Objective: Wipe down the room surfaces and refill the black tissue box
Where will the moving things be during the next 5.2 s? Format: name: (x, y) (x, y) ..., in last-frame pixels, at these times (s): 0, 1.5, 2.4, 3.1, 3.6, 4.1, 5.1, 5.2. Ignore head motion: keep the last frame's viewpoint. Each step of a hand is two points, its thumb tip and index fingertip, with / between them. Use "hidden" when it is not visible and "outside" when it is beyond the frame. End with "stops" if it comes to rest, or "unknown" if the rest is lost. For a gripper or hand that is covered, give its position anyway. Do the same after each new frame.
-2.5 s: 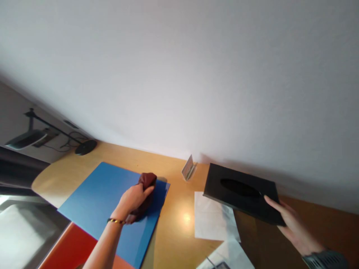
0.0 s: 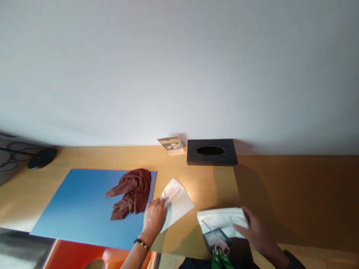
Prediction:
black tissue box: (211, 152) (224, 156) (220, 159) (218, 155) (218, 155) (218, 155) (211, 151) (213, 152)
brown cloth: (131, 192) (131, 192) (131, 192) (131, 192) (135, 189) (157, 179) (205, 159) (214, 162)
single white tissue sheet: (176, 203) (182, 193) stops
stack of white tissues: (223, 223) (224, 190) (220, 188) (226, 186) (228, 211) (225, 225) stops
left hand: (162, 207)/(165, 202) (224, 160)/(222, 159) (219, 149)/(216, 149) (200, 164)/(207, 169) (142, 192)/(134, 179) unknown
right hand: (236, 224)/(236, 215) (235, 194)/(227, 189) (232, 195)/(225, 185) (239, 181)/(231, 178) (239, 203)/(231, 199) (238, 185)/(241, 172) (220, 177)/(230, 164) (221, 177)/(230, 165)

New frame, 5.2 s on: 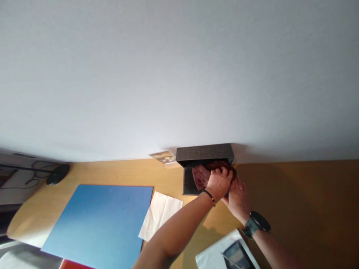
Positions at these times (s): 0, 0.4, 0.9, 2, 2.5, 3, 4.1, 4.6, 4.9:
brown cloth: (209, 176) (198, 174) (201, 176) (210, 181) (192, 186) (209, 172) (201, 181) (193, 181) (213, 181)
left hand: (223, 178)/(225, 170) (213, 174)/(214, 169) (219, 180)/(219, 176) (226, 193)/(227, 183) (189, 193)/(198, 194) (223, 168)/(221, 161) (211, 191)/(216, 183) (196, 191)/(203, 187) (232, 191)/(235, 180)
right hand: (221, 191)/(230, 177) (222, 191)/(230, 176) (222, 191)/(230, 176) (228, 192)/(232, 175) (225, 192)/(232, 175) (226, 192)/(230, 176) (226, 192)/(232, 176) (225, 193)/(232, 175) (229, 193)/(229, 180)

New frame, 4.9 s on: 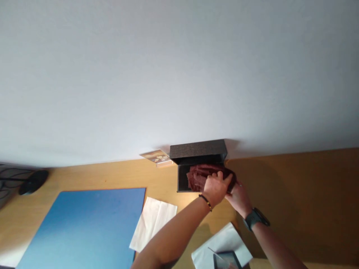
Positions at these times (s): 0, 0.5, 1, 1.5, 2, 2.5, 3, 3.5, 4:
brown cloth: (208, 178) (201, 171) (200, 169) (159, 176) (126, 197) stops
stack of white tissues: (221, 248) (221, 248) (221, 248) (221, 248) (221, 248) (222, 246) (203, 174) stops
left hand: (226, 186)/(229, 175) (213, 172)/(216, 167) (207, 170)/(209, 167) (161, 177)/(165, 170) (152, 218)/(151, 211) (199, 248)/(196, 244) (187, 174)/(188, 167) (169, 170)/(171, 169) (170, 157)/(174, 148)
right hand: (223, 188)/(223, 176) (220, 187)/(226, 171) (220, 187)/(224, 165) (220, 187)/(225, 165) (231, 211)/(236, 197) unknown

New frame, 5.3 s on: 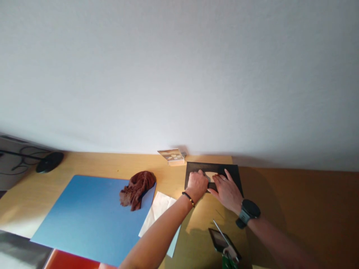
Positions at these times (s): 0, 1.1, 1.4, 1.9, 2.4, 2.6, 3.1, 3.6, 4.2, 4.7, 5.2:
stack of white tissues: (211, 177) (217, 176) (214, 177) (208, 175) (210, 177) (211, 177) (209, 177) (212, 176) (212, 176) (212, 176) (213, 164)
left hand: (205, 180)/(203, 180) (210, 177)/(210, 179) (207, 174)/(207, 177) (201, 173)/(203, 173) (205, 181)/(207, 178) (204, 181)/(208, 180) (200, 178)/(204, 180) (199, 175)/(204, 176) (200, 174)/(205, 175) (200, 174)/(204, 174) (182, 175)/(185, 171)
right hand: (210, 187)/(212, 179) (213, 186)/(214, 183) (218, 182)/(219, 177) (214, 176)/(212, 178) (213, 179)/(214, 179) (214, 183)/(209, 170) (214, 176)/(210, 177) (223, 180)/(218, 169) (227, 177)/(220, 170) (227, 179)/(222, 170) (242, 183)/(243, 174)

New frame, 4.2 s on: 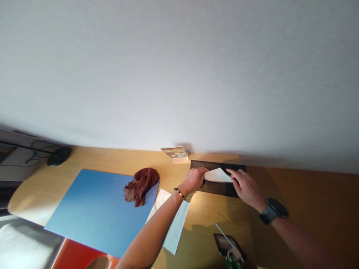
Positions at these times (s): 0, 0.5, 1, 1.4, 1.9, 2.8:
black tissue box: (219, 179) (219, 179) (219, 179) (220, 165) (220, 166) (221, 169)
single white tissue sheet: (171, 222) (171, 222) (171, 222) (171, 222) (171, 222) (154, 257)
stack of white tissues: (218, 176) (218, 176) (218, 163) stops
left hand: (204, 174)/(210, 175) (204, 174)/(209, 174) (186, 174)/(189, 170) (196, 172)/(192, 165) (175, 167)/(175, 161) (175, 224)/(180, 220)
right hand: (234, 178)/(227, 171) (234, 180)/(228, 171) (250, 186)/(252, 175) (241, 171)/(243, 167) (241, 170)/(242, 167) (222, 208)/(229, 189)

